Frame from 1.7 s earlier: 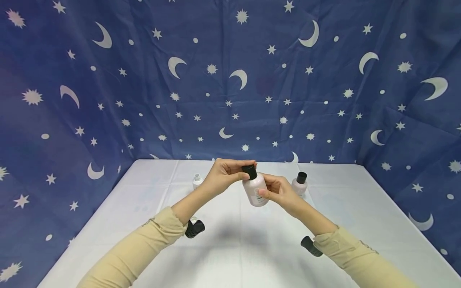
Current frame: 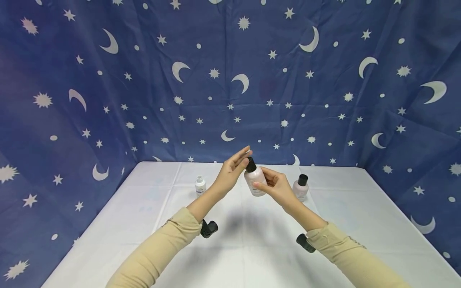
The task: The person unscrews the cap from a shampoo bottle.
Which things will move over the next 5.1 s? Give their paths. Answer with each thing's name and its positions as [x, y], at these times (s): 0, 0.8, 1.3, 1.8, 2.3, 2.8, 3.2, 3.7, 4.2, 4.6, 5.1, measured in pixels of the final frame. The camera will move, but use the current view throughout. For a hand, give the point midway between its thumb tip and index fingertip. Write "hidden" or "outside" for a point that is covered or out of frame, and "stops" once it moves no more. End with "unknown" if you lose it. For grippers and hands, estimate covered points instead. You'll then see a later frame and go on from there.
black bottle cap: [250, 164] [252, 167] [250, 168] [248, 168] [246, 169] [250, 169] [250, 171] [248, 170] [245, 169] [248, 172] [248, 174]
left hand: [249, 153] [250, 163] [248, 168] [250, 171] [249, 161] [250, 162] [252, 167] [249, 170] [250, 166] [250, 166] [251, 172]

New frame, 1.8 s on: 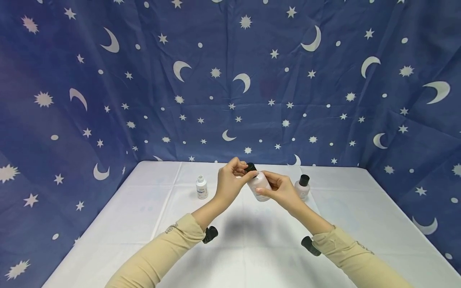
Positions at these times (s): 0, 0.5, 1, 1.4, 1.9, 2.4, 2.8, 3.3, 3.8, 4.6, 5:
left hand: [251, 172] [251, 161] [252, 162] [253, 167] [250, 171] [252, 166] [251, 166] [253, 172] [253, 173] [246, 155] [253, 167]

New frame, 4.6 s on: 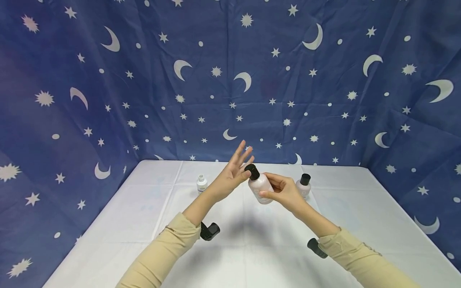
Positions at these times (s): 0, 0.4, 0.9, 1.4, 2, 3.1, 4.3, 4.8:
left hand: [247, 155] [254, 166] [252, 172] [254, 171] [251, 161] [256, 166] stops

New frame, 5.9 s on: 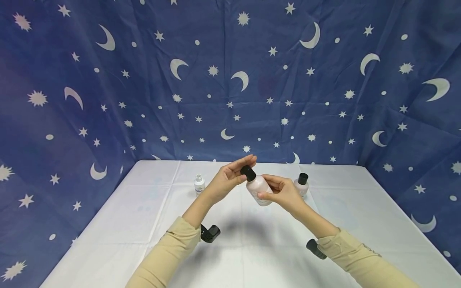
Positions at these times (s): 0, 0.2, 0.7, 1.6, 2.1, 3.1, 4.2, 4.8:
black bottle cap: [249, 173] [249, 173] [249, 172] [247, 171] [245, 171] [247, 181] [247, 200] [252, 215]
left hand: [250, 166] [250, 167] [251, 171] [248, 170] [244, 171] [249, 182] [248, 202] [253, 217]

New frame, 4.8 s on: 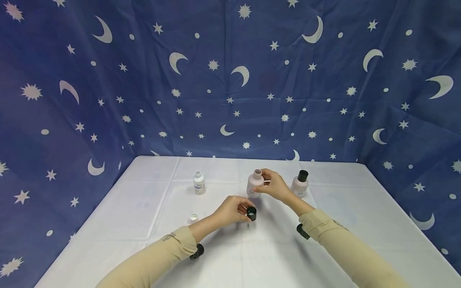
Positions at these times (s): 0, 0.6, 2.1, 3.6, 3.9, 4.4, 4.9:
black bottle cap: [251, 213] [252, 218] [251, 223] stops
left hand: [252, 215] [252, 220] [250, 225] [249, 226] [251, 225] [253, 216] [255, 209]
right hand: [254, 181] [250, 179] [248, 180] [252, 184] [254, 187] [258, 192] [261, 194]

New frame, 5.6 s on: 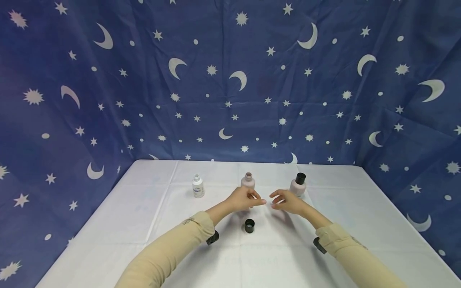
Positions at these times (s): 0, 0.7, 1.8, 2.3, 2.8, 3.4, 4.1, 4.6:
left hand: [262, 201] [267, 193] [289, 174] [294, 170] [301, 171] [301, 175] stops
right hand: [270, 203] [283, 208] [302, 205] [305, 197] [304, 187] [298, 185] stops

